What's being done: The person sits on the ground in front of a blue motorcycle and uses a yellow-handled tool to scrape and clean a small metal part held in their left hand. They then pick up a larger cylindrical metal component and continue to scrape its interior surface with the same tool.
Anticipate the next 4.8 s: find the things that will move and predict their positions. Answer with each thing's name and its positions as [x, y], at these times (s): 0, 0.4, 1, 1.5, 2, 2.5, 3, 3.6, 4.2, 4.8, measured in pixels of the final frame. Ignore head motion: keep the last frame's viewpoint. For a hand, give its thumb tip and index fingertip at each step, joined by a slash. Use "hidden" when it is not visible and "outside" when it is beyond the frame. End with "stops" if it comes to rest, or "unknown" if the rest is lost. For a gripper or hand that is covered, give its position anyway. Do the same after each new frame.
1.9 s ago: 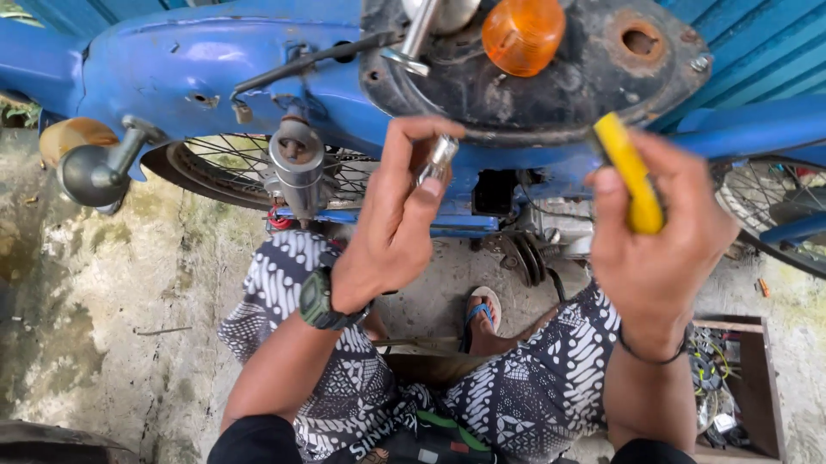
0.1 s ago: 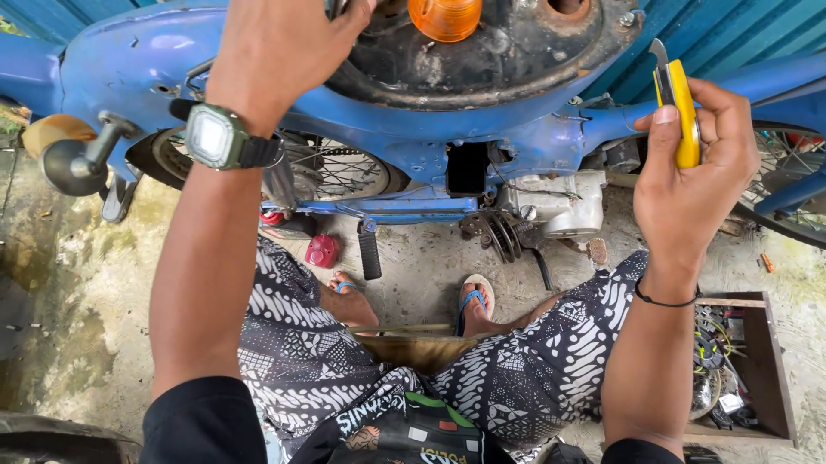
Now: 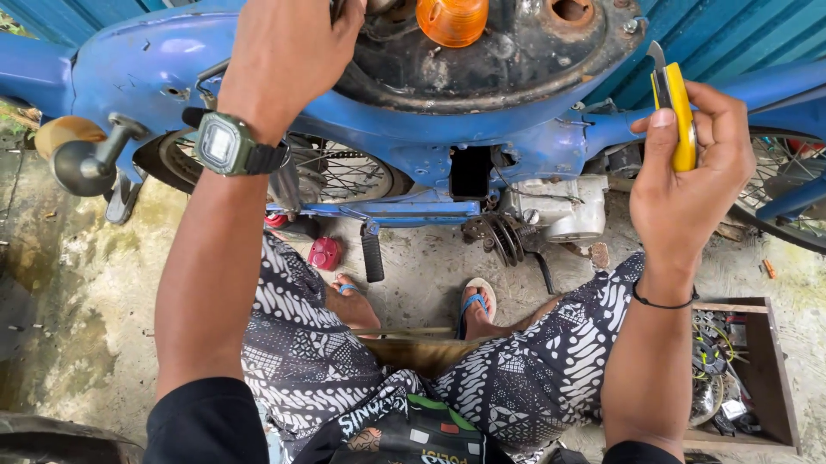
yellow utility knife: [675, 112] [623, 135] [470, 236] [466, 285] [464, 321] [425, 318] [424, 342] [432, 353] [428, 360] [428, 363]
round chrome lamp housing with stem: [379, 5] [335, 26] [414, 240] [390, 269] [376, 278] [391, 296] [380, 319] [385, 329] [382, 339] [381, 351]
left hand: outside/[344, 7] [318, 42]/[326, 41] [391, 249]/[418, 245] [381, 287]/[398, 295] [373, 317]/[387, 304] [343, 304]/[383, 258] [329, 337]/[376, 269] [334, 345]/[382, 280] [328, 355]/[381, 292] [326, 371]/[385, 300]
right hand: [666, 105]/[676, 92] [612, 135]/[623, 109] [454, 249]/[470, 214] [455, 300]/[460, 265] [453, 349]/[463, 294] [422, 334]/[426, 294] [423, 360]/[427, 322] [433, 361]/[435, 336] [435, 370]/[433, 342] [431, 378]/[437, 344]

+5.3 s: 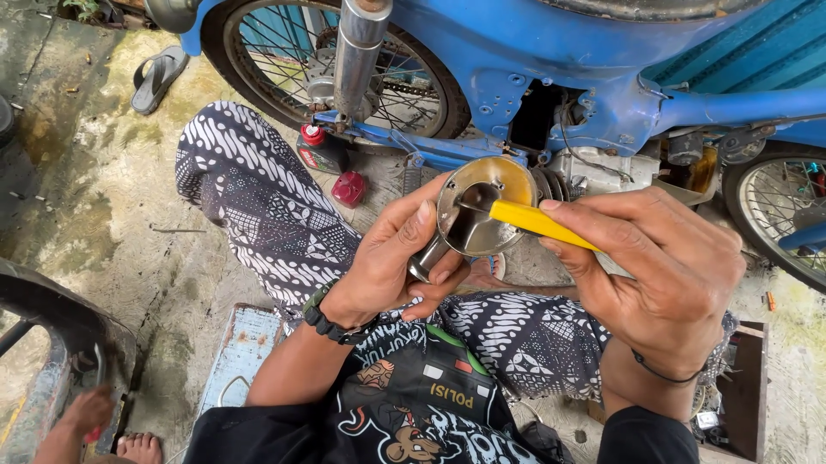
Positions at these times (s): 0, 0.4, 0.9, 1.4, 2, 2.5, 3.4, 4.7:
right hand: [543, 232]/[549, 204] [547, 229]/[555, 201] [547, 237]/[554, 206] [548, 241]/[554, 211] [551, 232]/[558, 206] [548, 242]/[560, 208] [548, 240]/[555, 210] [546, 253]/[553, 216]

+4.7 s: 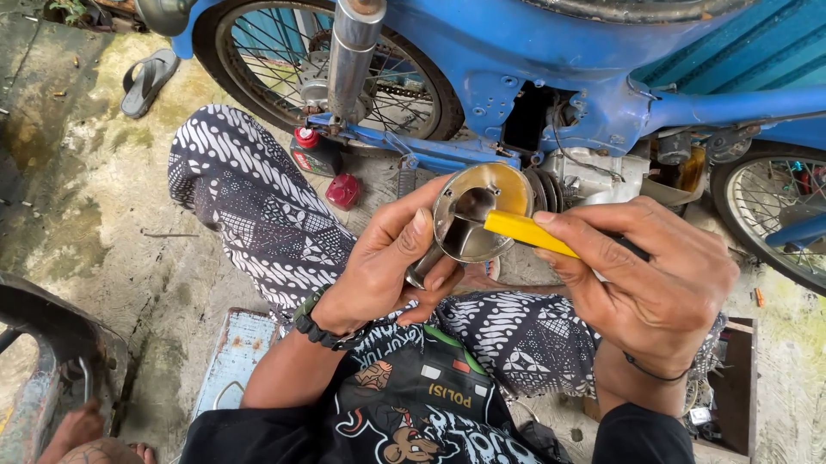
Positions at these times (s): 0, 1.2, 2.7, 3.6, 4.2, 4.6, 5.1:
right hand: [542, 252]/[548, 216] [539, 247]/[543, 217] [537, 245]/[539, 212] [533, 244]/[535, 214] [532, 245]/[534, 211] [535, 234]/[544, 208] [530, 245]/[537, 214]

